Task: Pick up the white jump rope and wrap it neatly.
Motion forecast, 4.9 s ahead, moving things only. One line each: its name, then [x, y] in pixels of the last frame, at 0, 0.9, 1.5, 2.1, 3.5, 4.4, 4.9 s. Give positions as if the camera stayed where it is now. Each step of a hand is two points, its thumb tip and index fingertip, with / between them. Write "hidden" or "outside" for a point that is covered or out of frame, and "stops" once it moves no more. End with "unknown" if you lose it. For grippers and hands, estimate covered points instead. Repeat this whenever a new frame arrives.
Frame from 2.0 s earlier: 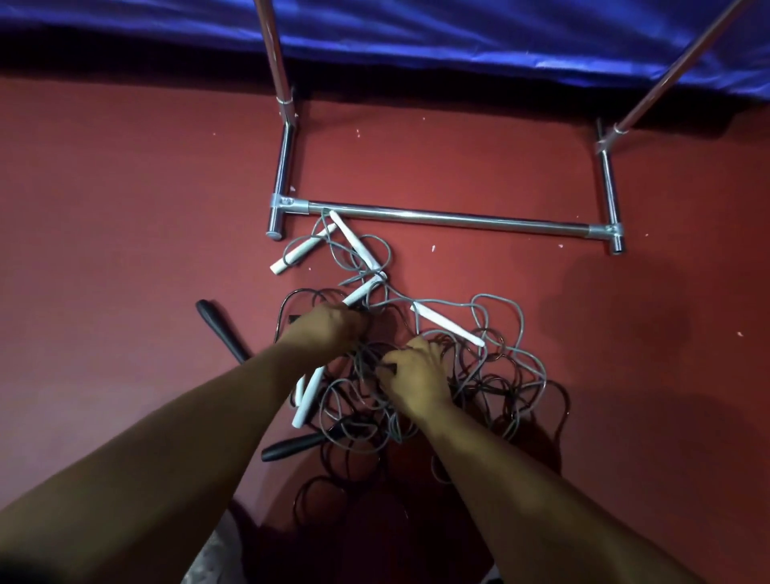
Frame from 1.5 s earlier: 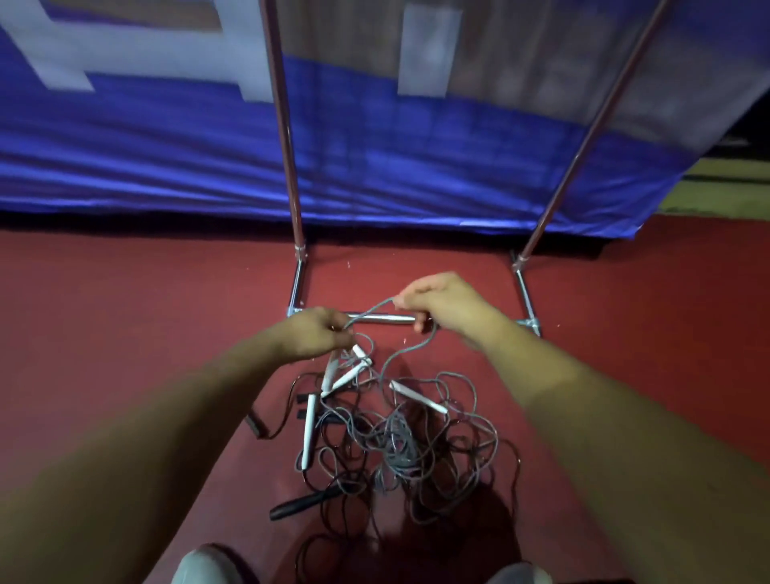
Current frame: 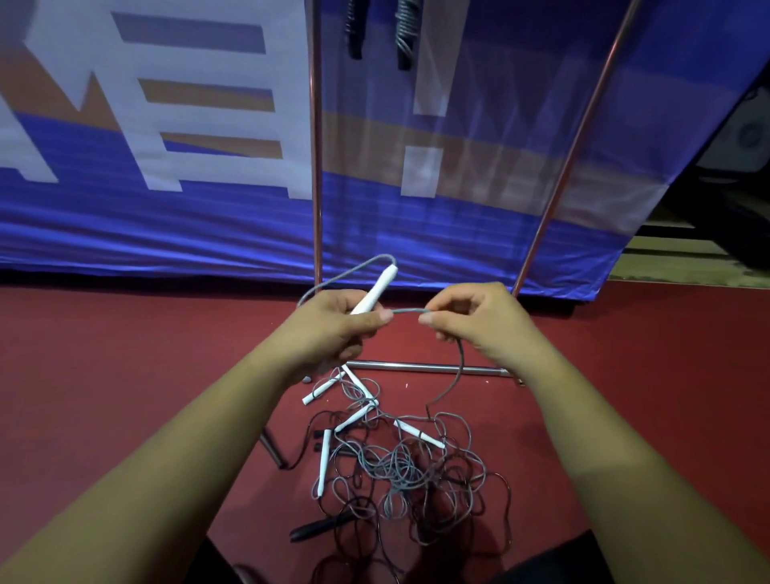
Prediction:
white-handled jump rope with gray cord: [383, 308] [389, 322] [394, 328] [363, 324] [377, 325] [383, 323] [376, 332]
left hand: [390, 316]/[380, 320] [395, 330]/[401, 322] [408, 331]/[400, 337] [336, 295]/[341, 290] [359, 285]/[347, 293] [360, 278]/[358, 299] [360, 293]/[364, 297]
right hand: [420, 317]/[423, 316] [420, 331]/[416, 339] [410, 333]/[412, 341] [422, 338]/[423, 340] [416, 369]/[422, 373] [417, 358]/[429, 371] [407, 335]/[406, 344]

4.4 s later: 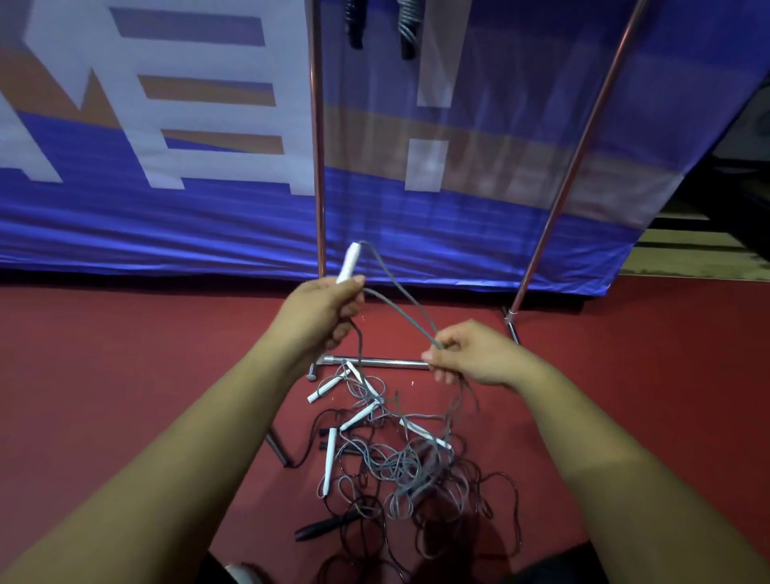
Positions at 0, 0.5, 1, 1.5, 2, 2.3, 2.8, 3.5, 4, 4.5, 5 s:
white-handled jump rope with gray cord: [385, 323] [378, 332] [374, 325] [405, 334] [363, 340] [401, 321] [395, 317] [386, 310] [404, 326] [360, 326] [370, 319]
left hand: [361, 276]/[359, 297] [361, 291]/[365, 295] [340, 276]/[336, 291] [409, 328]/[396, 348] [311, 271]/[311, 282] [396, 313]/[389, 328] [395, 307]/[388, 311] [373, 285]/[373, 292] [404, 326]/[404, 331] [323, 290]/[330, 279] [349, 264]/[342, 279]
right hand: [421, 358]/[433, 372] [411, 335]/[410, 344] [456, 380]/[474, 384] [412, 340]/[419, 343] [455, 349]/[464, 359] [415, 314]/[422, 323] [422, 336]/[431, 344] [428, 335]/[436, 343] [413, 326]/[413, 335] [433, 345]/[428, 357] [443, 367]/[442, 381]

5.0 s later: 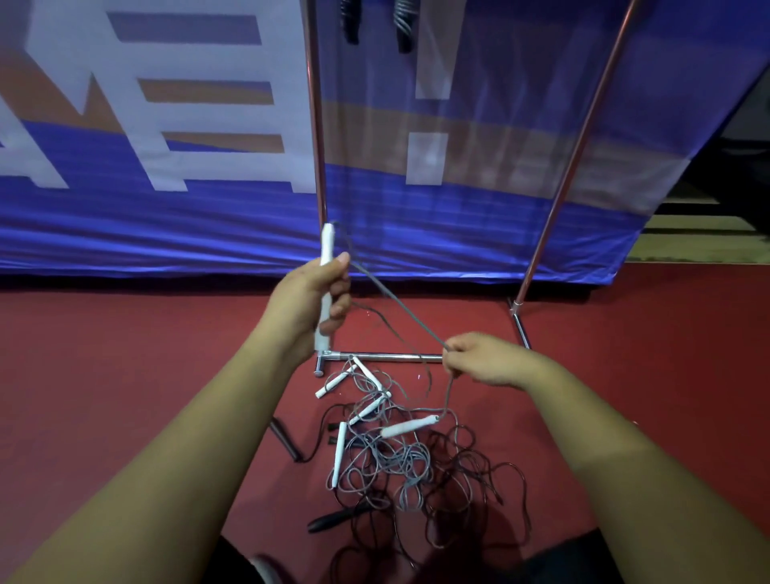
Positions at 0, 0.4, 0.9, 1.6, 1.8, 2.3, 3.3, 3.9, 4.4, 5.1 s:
white-handled jump rope with gray cord: [373, 315] [374, 331] [384, 312] [400, 357] [403, 359] [428, 345] [322, 272] [310, 278] [343, 305] [394, 321]
left hand: [350, 262]/[343, 277] [339, 298]/[344, 289] [375, 291]/[376, 293] [431, 354]/[443, 346] [430, 361]/[441, 350] [445, 355]/[451, 373] [327, 252]/[338, 250] [326, 252]/[324, 257] [338, 295]/[333, 297] [390, 340]/[379, 342]
right hand: [447, 360]/[446, 374] [423, 356]/[423, 367] [423, 350]/[428, 357] [437, 293]/[432, 288] [441, 293]/[432, 322] [453, 287]/[455, 298] [372, 342]/[367, 353] [360, 365]/[352, 372] [401, 360]/[396, 360] [462, 307]/[464, 306]

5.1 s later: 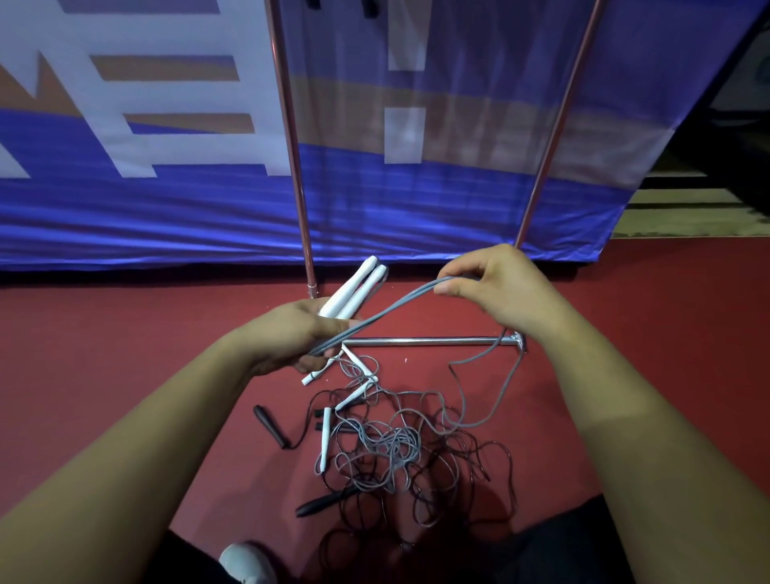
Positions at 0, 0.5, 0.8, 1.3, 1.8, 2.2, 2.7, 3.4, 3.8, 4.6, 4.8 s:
white-handled jump rope with gray cord: [363, 303] [386, 337] [393, 327] [332, 256] [306, 255] [302, 253] [389, 350] [354, 264] [304, 246] [374, 339] [385, 348]
left hand: [360, 324]/[350, 326] [380, 370]/[366, 374] [389, 355]/[392, 348] [325, 258]/[329, 251] [303, 249]/[295, 262] [296, 255]/[288, 258] [392, 385]/[368, 362] [352, 289]/[360, 242] [313, 253]/[299, 259] [366, 364]/[346, 349] [364, 382]/[358, 364]
right hand: [433, 287]/[434, 286] [421, 279]/[422, 279] [415, 290]/[412, 293] [390, 302]/[386, 309] [396, 299]/[396, 314] [394, 311]/[398, 313] [405, 282]/[400, 288] [400, 304]/[398, 319] [391, 315]/[394, 312] [392, 288]/[396, 286] [406, 287]/[416, 282]

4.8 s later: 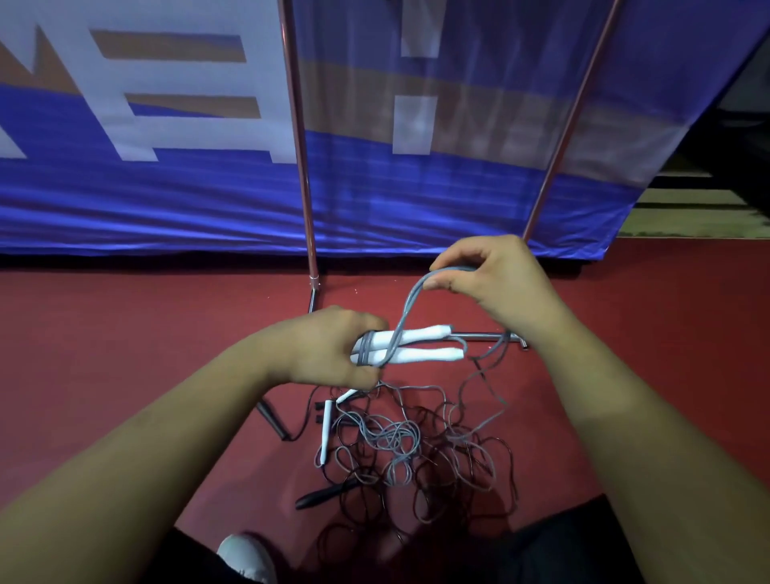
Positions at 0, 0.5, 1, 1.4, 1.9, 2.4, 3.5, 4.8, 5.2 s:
white-handled jump rope with gray cord: [397, 343] [386, 275] [330, 257] [325, 255] [327, 244] [329, 253] [370, 272] [321, 252] [371, 304]
left hand: [375, 378]/[369, 358] [380, 299]/[392, 258] [326, 231]/[338, 258] [324, 244]/[329, 246] [339, 253]/[332, 248] [338, 272]/[317, 264] [372, 290]/[377, 233] [331, 274]/[313, 255] [383, 324]/[349, 313]
right hand: [421, 281]/[431, 275] [421, 285]/[421, 300] [412, 298]/[422, 301] [421, 282]/[421, 295] [427, 291]/[436, 298] [411, 282]/[410, 288] [412, 280]/[402, 294] [390, 291]/[393, 297] [393, 293]/[394, 298]

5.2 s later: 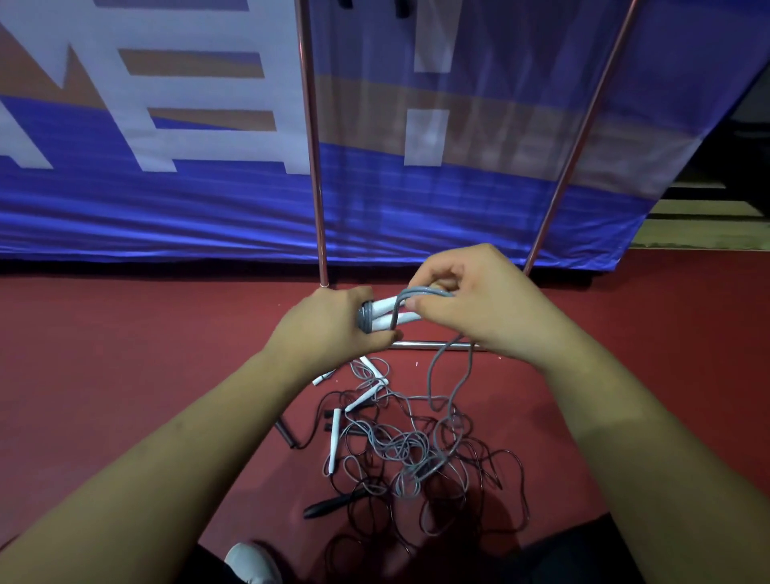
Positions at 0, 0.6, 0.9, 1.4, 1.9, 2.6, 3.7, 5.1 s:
white-handled jump rope with gray cord: [385, 313] [396, 310] [340, 253] [312, 252] [384, 330] [391, 285] [377, 315] [348, 270]
left hand: [396, 333]/[363, 322] [397, 340]/[407, 325] [339, 253]/[350, 234] [319, 265]/[313, 264] [382, 352]/[371, 328] [400, 299]/[394, 298] [381, 333]/[363, 308] [353, 264]/[358, 257]
right hand: [408, 303]/[409, 308] [433, 308]/[433, 312] [424, 306]/[426, 316] [420, 296]/[420, 305] [410, 290]/[405, 300] [438, 295]/[439, 306] [398, 316]/[401, 328] [427, 287]/[426, 304]

